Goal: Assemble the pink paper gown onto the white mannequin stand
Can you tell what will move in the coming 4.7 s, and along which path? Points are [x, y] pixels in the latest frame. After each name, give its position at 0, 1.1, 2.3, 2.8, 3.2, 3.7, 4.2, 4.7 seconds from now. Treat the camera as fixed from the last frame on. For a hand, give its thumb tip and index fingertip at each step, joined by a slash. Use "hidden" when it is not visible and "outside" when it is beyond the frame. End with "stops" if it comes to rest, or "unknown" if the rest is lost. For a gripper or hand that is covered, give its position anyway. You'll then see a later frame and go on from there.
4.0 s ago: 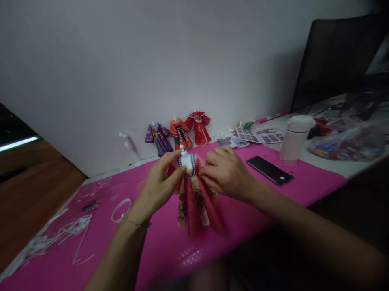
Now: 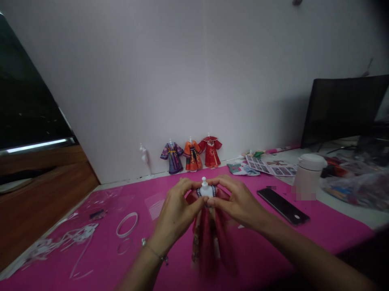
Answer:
left hand: [203, 195]/[205, 190] [203, 194]/[206, 188] [201, 188]/[203, 185] [207, 197]/[204, 184] stops
right hand: [208, 199]/[203, 186] [207, 199]/[203, 184] [215, 183]/[206, 181] [211, 190]/[205, 181] [220, 193]/[220, 193] [218, 198]/[219, 203] [219, 198]/[220, 205] [219, 199]/[220, 206]

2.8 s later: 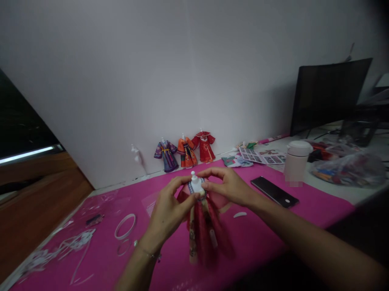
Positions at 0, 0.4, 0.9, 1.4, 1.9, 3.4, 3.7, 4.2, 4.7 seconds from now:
pink paper gown on white mannequin: [201, 213] [201, 213] [202, 213] [201, 213] [201, 213] [196, 217] [195, 218] stops
left hand: [198, 192]/[195, 179] [200, 192]/[194, 179] [200, 192]/[194, 179] [200, 192]/[194, 179] [201, 192]/[197, 179] [185, 189]/[187, 183] [186, 190]/[184, 184] [184, 190]/[184, 183] [186, 190]/[186, 188]
right hand: [201, 185]/[195, 176] [211, 187]/[210, 187] [210, 192]/[210, 196] [210, 192]/[212, 198] [210, 193]/[211, 200] [218, 216]/[209, 211] [216, 218]/[203, 213] [244, 200]/[239, 199] [247, 212]/[241, 210]

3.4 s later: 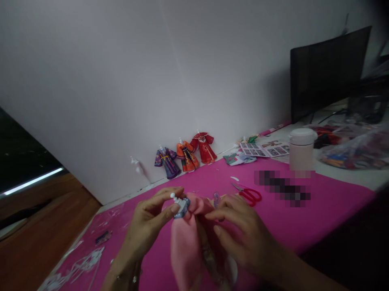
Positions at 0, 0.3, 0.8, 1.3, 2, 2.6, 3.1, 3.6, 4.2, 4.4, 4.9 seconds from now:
pink paper gown on white mannequin: [193, 232] [191, 234] [194, 234] [195, 236] [192, 236] [188, 239] [186, 242] [185, 245] [185, 246] [184, 246] [189, 244]
small white curved strip: [246, 217] [246, 217] [246, 217] [246, 217] [246, 217] [245, 218] [201, 230] [186, 229] [183, 227] [184, 229] [236, 217]
left hand: [180, 202]/[182, 194] [180, 203]/[179, 196] [178, 202]/[179, 195] [180, 203]/[180, 201] [179, 202]/[180, 201] [180, 207]/[178, 207] [177, 210]/[177, 208] [177, 214]/[177, 209] [180, 212]/[179, 208] [179, 213]/[178, 212] [179, 207]/[171, 208]
right hand: [218, 227]/[207, 224] [215, 231]/[199, 227] [248, 202]/[244, 201] [255, 213]/[248, 211] [249, 208]/[246, 211] [251, 216]/[251, 217] [214, 233]/[213, 243] [198, 228]/[192, 236] [193, 227]/[188, 238] [194, 227]/[189, 237] [245, 212]/[243, 216]

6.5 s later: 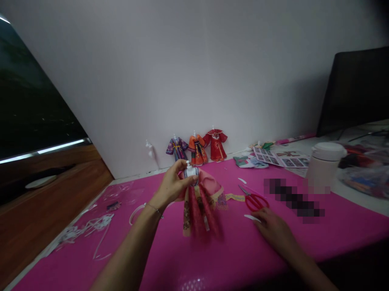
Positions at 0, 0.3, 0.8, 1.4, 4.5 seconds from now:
left hand: [199, 176]/[192, 168] [199, 177]/[192, 168] [162, 193]/[164, 198] [174, 196]/[172, 204] [179, 182]/[179, 181]
right hand: [255, 219]/[251, 218] [255, 219]/[251, 217] [255, 218]/[251, 215] [213, 196]/[217, 196] [175, 223]/[187, 191]

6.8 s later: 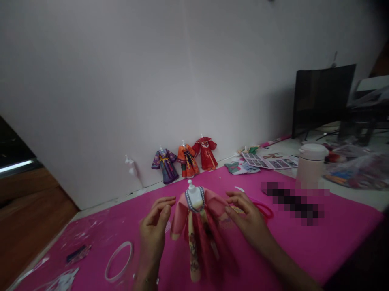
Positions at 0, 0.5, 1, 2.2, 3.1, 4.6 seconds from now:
pink paper gown on white mannequin: [200, 222] [200, 222] [204, 222] [179, 195] [179, 177] [179, 178]
left hand: [169, 205]/[174, 205] [160, 192]/[163, 195] [196, 187]/[192, 185] [172, 167]/[169, 167] [172, 157]/[170, 158] [222, 202]/[217, 203]
right hand: [228, 207]/[226, 206] [243, 249]/[238, 251] [246, 252]/[242, 254] [247, 251]/[243, 253] [244, 251]/[239, 251] [245, 253]/[239, 250]

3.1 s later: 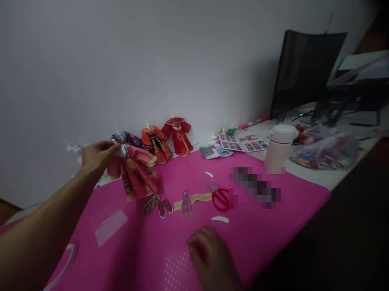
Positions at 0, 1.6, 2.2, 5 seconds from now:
purple paper ornament: [187, 203] [187, 203] hidden [182, 265]
yellow paper sash: [196, 198] [196, 198] [196, 198] [185, 208]
left hand: [119, 145]/[117, 146] [187, 192]/[182, 193] unknown
right hand: [196, 247]/[189, 249] [196, 249]/[188, 248] [198, 244]/[191, 244] [181, 203]/[183, 198]

